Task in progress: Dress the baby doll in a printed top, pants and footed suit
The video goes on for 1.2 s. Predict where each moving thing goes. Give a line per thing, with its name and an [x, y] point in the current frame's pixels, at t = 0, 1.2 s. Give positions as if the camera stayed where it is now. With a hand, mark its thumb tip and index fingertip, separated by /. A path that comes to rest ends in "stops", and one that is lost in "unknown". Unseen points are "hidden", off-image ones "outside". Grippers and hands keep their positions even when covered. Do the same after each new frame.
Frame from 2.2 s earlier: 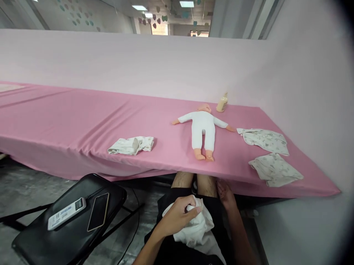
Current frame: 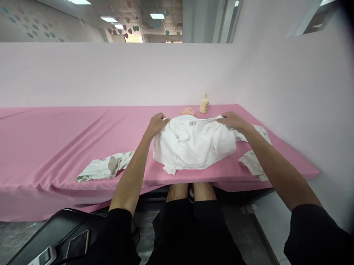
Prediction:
white printed baby top: [194, 144] [151, 133]
left hand: [170, 119]/[165, 122] [132, 116]/[126, 118]
right hand: [219, 122]/[225, 122] [174, 115]/[175, 116]

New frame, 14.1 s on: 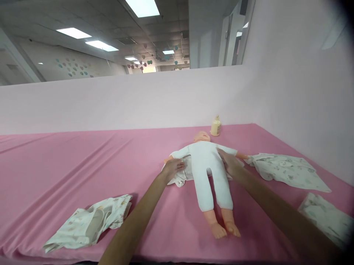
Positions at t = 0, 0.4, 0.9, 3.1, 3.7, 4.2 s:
white printed baby top: [185, 172] [179, 172] [179, 169] [185, 156] [180, 155] [180, 155]
left hand: [183, 159]/[182, 160] [169, 158]/[166, 161] [168, 152]/[169, 155] [197, 174]/[196, 177] [219, 148]/[214, 146] [229, 155]/[226, 148]
right hand: [216, 150]/[216, 154] [190, 151]/[187, 141] [176, 153]/[174, 148] [188, 151]/[187, 151] [244, 152]/[245, 152] [248, 152]/[249, 152]

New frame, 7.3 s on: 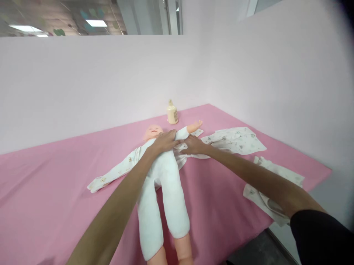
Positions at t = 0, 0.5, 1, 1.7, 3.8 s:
white printed baby top: [181, 155] [183, 155] [188, 151] [195, 146] [177, 154]
left hand: [182, 139]/[177, 139] [193, 139]/[192, 133] [193, 133]/[191, 130] [191, 141]/[188, 139] [135, 177]/[139, 180]

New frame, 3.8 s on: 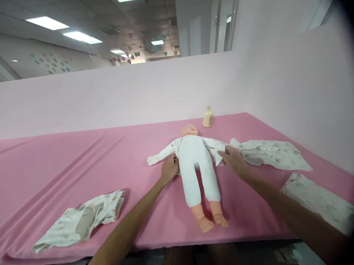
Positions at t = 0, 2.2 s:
left hand: [178, 157]/[179, 161] [188, 139]/[187, 137]

